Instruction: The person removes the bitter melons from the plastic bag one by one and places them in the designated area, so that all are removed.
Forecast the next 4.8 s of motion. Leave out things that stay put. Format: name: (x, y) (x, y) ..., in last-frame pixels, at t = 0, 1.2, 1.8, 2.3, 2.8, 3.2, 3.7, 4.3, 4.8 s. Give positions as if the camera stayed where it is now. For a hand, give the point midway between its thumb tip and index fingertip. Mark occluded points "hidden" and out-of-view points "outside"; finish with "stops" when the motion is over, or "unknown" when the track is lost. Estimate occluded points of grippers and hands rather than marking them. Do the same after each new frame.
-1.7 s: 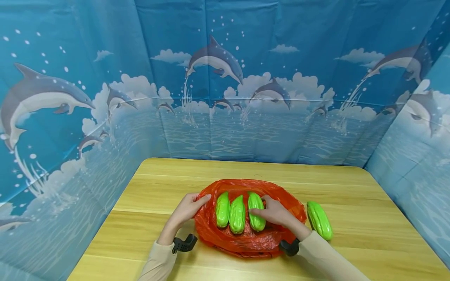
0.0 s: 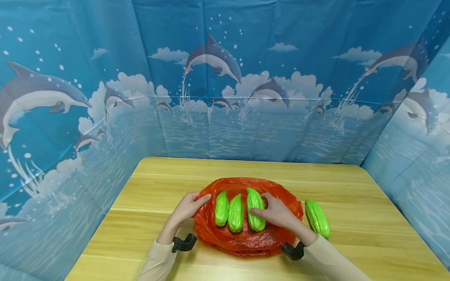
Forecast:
green bitter melon: (256, 209) (257, 207) (259, 204) (260, 203) (263, 200) (268, 198) (275, 195) (283, 193) (293, 191)
right hand: (261, 203) (263, 200) (264, 198) (265, 197) (270, 193) (274, 190) (281, 187) (291, 185) (300, 184)

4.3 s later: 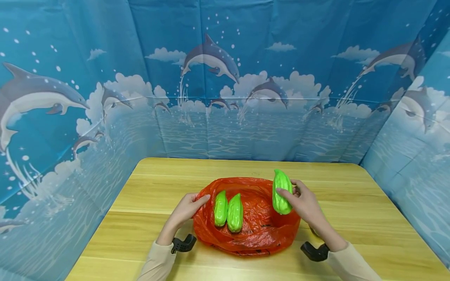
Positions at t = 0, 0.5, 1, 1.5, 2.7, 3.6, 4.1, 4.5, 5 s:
green bitter melon: (282, 192) (291, 191) (298, 190) (303, 189) (321, 190) (330, 196) (333, 200) (335, 204) (337, 207)
right hand: (290, 184) (299, 183) (307, 182) (311, 181) (329, 183) (338, 189) (342, 193) (344, 196) (347, 199)

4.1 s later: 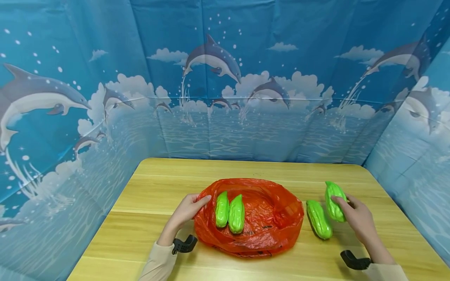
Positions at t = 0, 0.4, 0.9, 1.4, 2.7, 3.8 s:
green bitter melon: (335, 201) (338, 205) (339, 209) (339, 213) (338, 219) (337, 220)
right hand: (345, 195) (347, 198) (349, 201) (349, 206) (346, 210) (347, 211)

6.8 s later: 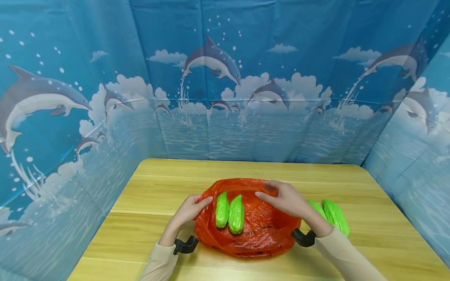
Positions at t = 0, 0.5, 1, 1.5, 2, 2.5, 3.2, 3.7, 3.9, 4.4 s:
right hand: (266, 189) (255, 192) (251, 198) (248, 203) (246, 207) (245, 207) (244, 208) (245, 208) (245, 207) (246, 205)

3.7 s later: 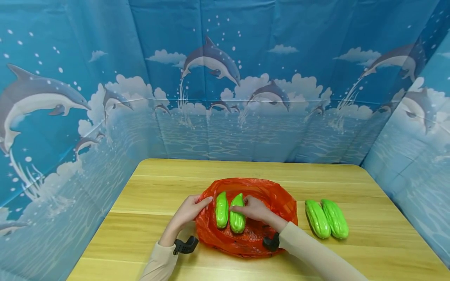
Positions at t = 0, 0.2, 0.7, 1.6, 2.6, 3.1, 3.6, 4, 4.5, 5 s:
green bitter melon: (238, 213) (238, 213) (240, 213) (243, 211) (247, 207) (249, 206) (253, 203) (254, 202) (259, 199) (265, 198)
right hand: (244, 208) (244, 207) (245, 205) (247, 202) (251, 197) (252, 196) (255, 193) (257, 192) (262, 189) (268, 186)

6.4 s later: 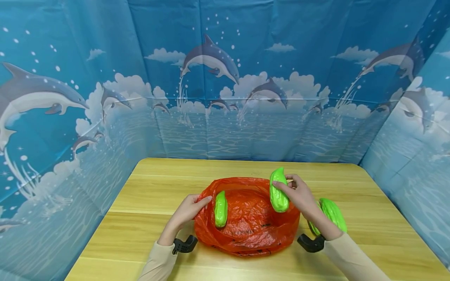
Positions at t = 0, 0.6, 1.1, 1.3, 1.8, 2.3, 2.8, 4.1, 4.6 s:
green bitter melon: (279, 190) (286, 188) (291, 188) (294, 188) (300, 187) (309, 187) (319, 187) (341, 191) (347, 196)
right hand: (285, 180) (292, 177) (296, 176) (299, 177) (306, 176) (315, 176) (326, 176) (348, 181) (355, 187)

